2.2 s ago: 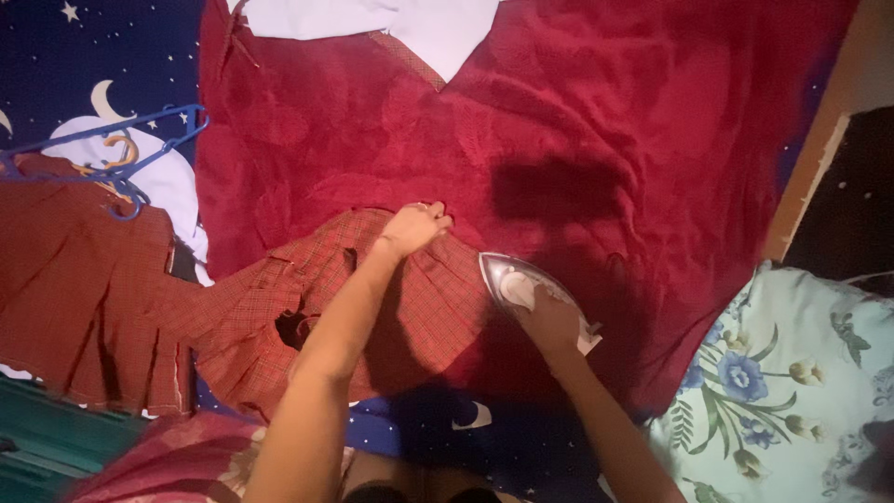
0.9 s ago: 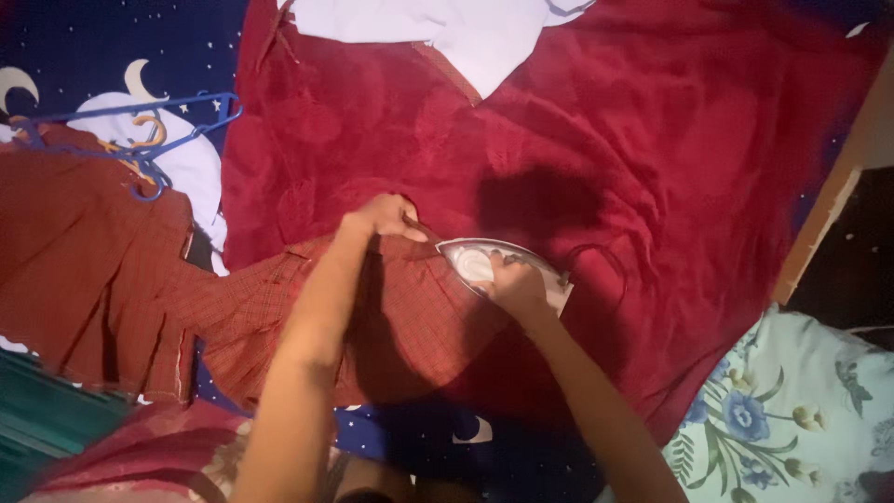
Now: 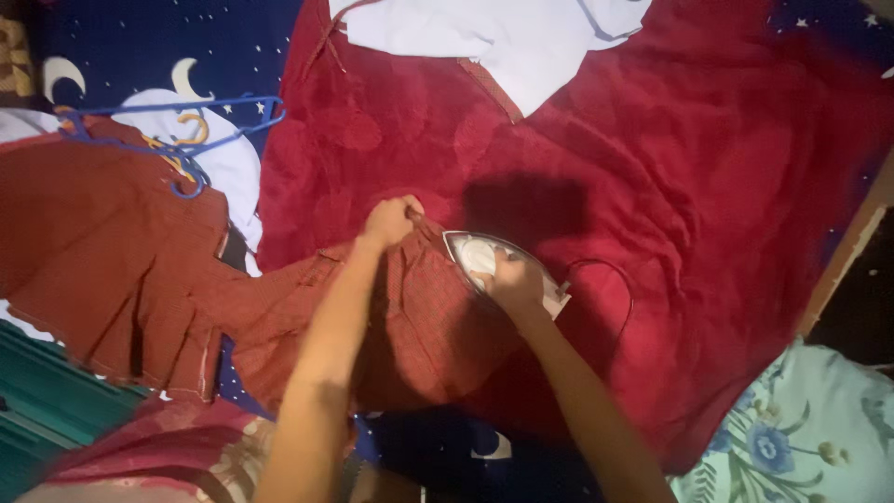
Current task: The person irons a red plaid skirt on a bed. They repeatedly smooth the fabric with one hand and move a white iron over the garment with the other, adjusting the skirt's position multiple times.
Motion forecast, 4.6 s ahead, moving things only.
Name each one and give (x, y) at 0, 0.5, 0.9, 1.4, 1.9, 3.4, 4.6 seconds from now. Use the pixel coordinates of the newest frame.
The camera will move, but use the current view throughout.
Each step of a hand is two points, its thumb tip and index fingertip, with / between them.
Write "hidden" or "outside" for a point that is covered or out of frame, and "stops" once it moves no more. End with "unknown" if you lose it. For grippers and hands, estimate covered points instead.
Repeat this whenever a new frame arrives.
white clothes iron: (504, 272) (493, 260) (496, 265) (504, 258) (508, 265) (546, 287) (514, 269)
left hand: (418, 219)/(418, 212) (411, 259)/(434, 235) (395, 241)/(401, 238) (406, 210)/(401, 211) (408, 231)/(400, 207) (443, 273)/(462, 256) (409, 235)/(432, 210)
right hand: (476, 273)/(497, 250) (463, 260)/(491, 236) (468, 261)/(489, 240) (473, 261)/(498, 239) (481, 262)/(505, 246) (523, 288)/(540, 262) (483, 265)/(505, 240)

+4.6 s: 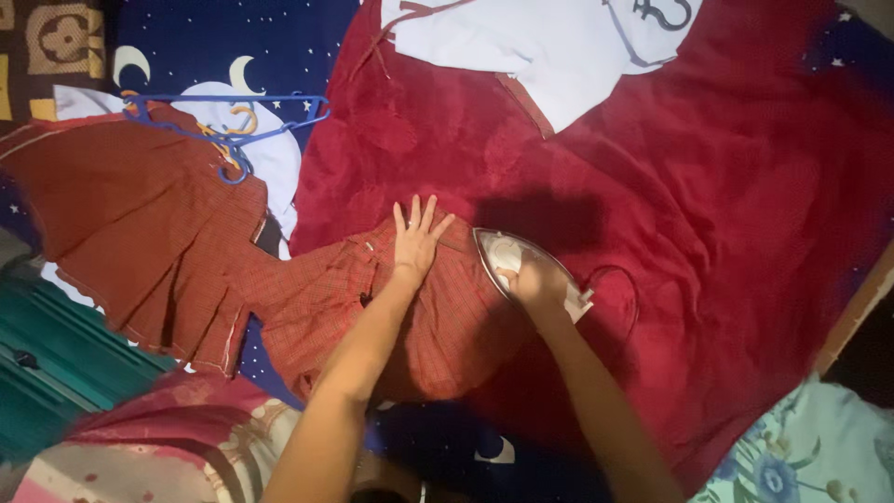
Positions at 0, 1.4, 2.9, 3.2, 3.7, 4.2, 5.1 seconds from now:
white clothes iron: (529, 274) (669, 372) (670, 398) (666, 373) (613, 364) (565, 331) (558, 346)
red plaid skirt: (398, 310) (411, 334) (550, 199) (535, 190) (538, 195) (531, 185) (520, 191)
left hand: (428, 233)/(452, 210) (425, 246)/(431, 241) (456, 281)/(460, 277) (450, 296)/(464, 274) (447, 265)/(419, 253) (432, 263)/(412, 254) (413, 261)/(398, 254)
right hand: (498, 267)/(522, 244) (668, 351)/(709, 366) (560, 364)/(559, 361) (645, 368)/(662, 371) (586, 368)/(613, 353) (533, 338)/(549, 322) (524, 347)/(535, 333)

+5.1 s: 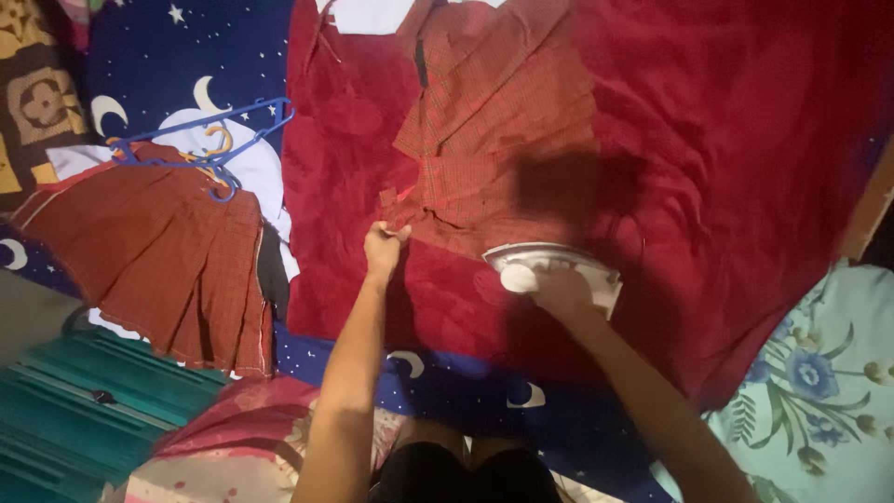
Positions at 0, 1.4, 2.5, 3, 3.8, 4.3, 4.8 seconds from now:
white clothes iron: (556, 275) (691, 316) (739, 314) (739, 314) (739, 314) (724, 316) (650, 312)
red plaid skirt: (497, 133) (468, 149) (492, 144) (606, 47) (514, 150) (510, 144) (513, 152)
left hand: (407, 225)/(392, 221) (351, 224)/(337, 227) (418, 133)/(414, 130) (462, 95)/(461, 95) (508, 276)/(518, 264) (513, 295)/(529, 268) (522, 309)/(532, 279)
right hand: (529, 286)/(538, 270) (668, 292)/(700, 306) (597, 114)/(595, 114) (726, 175)/(709, 161) (586, 300)/(580, 285) (689, 289)/(711, 288) (613, 309)/(623, 280)

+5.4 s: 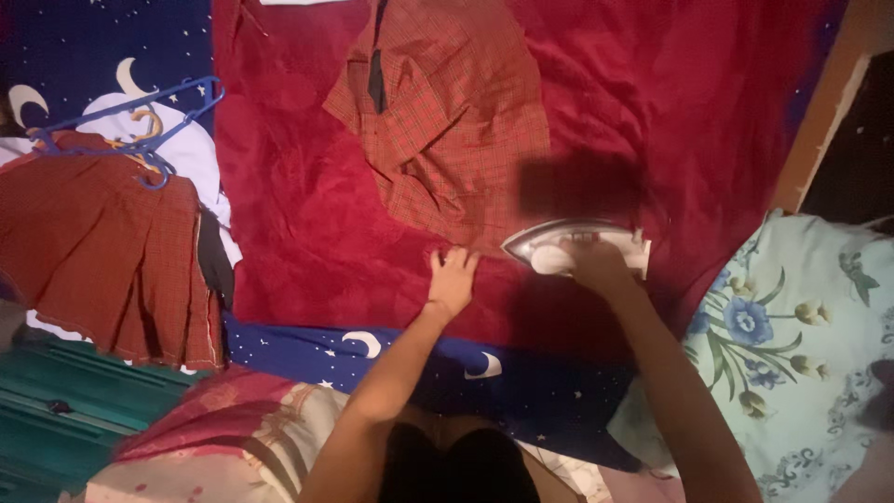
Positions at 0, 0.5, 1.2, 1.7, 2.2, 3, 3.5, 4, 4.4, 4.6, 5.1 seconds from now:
white clothes iron: (576, 250) (530, 257) (459, 245) (493, 250) (514, 248) (464, 250) (529, 250) (475, 238) (518, 245) (536, 249) (479, 240)
red plaid skirt: (450, 126) (455, 113) (451, 102) (451, 102) (451, 102) (443, 109) (455, 110) stops
left hand: (467, 276)/(476, 251) (418, 237)/(418, 209) (367, 239)/(344, 226) (377, 257)/(323, 234) (474, 236)/(466, 213) (387, 219)/(386, 223) (383, 210)/(383, 212) (380, 209)/(377, 211) (377, 210)/(375, 213) (377, 210)/(374, 216) (384, 212)/(373, 223)
right hand: (558, 267)/(558, 245) (515, 268)/(526, 242) (449, 259)/(465, 236) (490, 261)/(498, 241) (483, 244)/(492, 226) (434, 261)/(448, 241) (510, 266)/(521, 240) (443, 257)/(451, 235) (492, 267)/(504, 240) (512, 274)/(523, 253) (455, 261)/(462, 245)

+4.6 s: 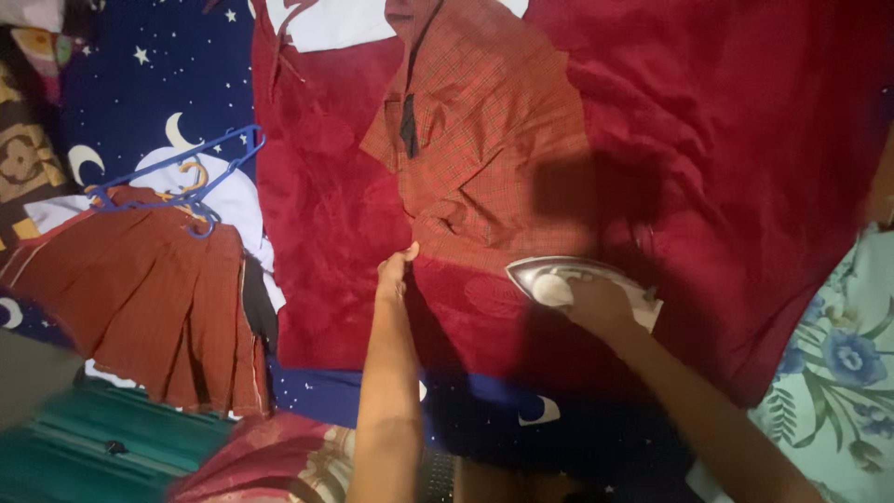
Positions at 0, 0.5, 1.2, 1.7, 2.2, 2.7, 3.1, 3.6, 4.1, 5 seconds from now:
white clothes iron: (584, 289) (521, 283) (584, 284) (525, 276) (596, 289) (610, 297) (612, 287) (571, 279) (535, 271) (587, 286)
left hand: (416, 244)/(412, 250) (422, 245)/(411, 257) (412, 242)/(401, 251) (410, 241)/(402, 253) (437, 250)/(429, 263) (465, 265)/(456, 260) (490, 290)/(501, 266) (468, 286)/(448, 256) (445, 277)/(434, 253) (410, 236)/(409, 251)
right hand: (556, 308)/(567, 285) (496, 296)/(502, 279) (559, 305)/(566, 273) (495, 293)/(507, 272) (568, 300)/(582, 272) (585, 308)/(601, 288) (584, 303)/(602, 285) (542, 298)/(557, 279) (510, 294)/(518, 274) (558, 300)/(571, 268)

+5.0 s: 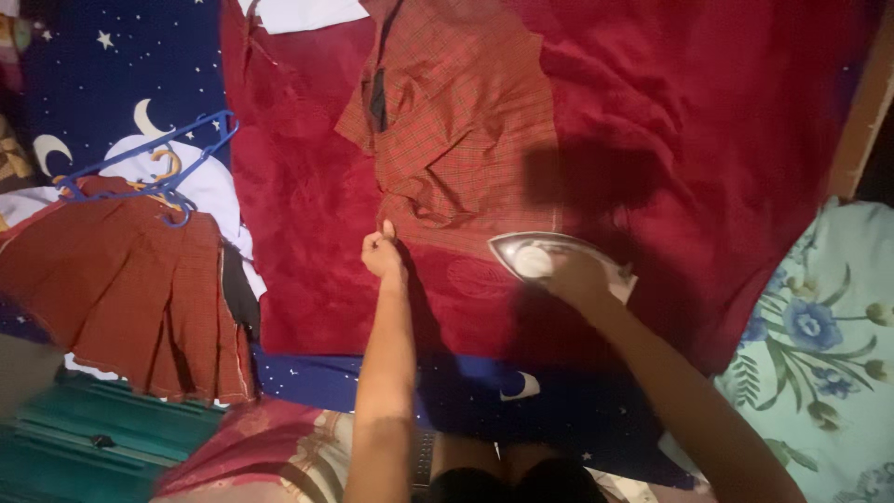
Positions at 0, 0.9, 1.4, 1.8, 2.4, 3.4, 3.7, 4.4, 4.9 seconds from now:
white clothes iron: (562, 265) (696, 275) (696, 275) (696, 275) (696, 275) (696, 275) (696, 275) (681, 291) (588, 306)
red plaid skirt: (455, 129) (470, 125) (447, 162) (370, 409) outside outside (419, 338) (409, 315) (406, 313)
left hand: (385, 222)/(384, 237) (438, 210)/(434, 206) (394, 254)/(383, 248) (366, 401)/(344, 379) outside/(244, 490) (252, 466)/(247, 452) (418, 244)/(405, 239) (492, 239)/(486, 230) (501, 221)/(482, 221)
right hand: (532, 279)/(544, 247) (572, 256)/(582, 240) (564, 229)/(564, 224) (402, 396)/(405, 343) outside/(467, 459) (548, 421)/(542, 424) (568, 277)/(568, 276) (667, 278)/(701, 269) (562, 315)/(594, 292)

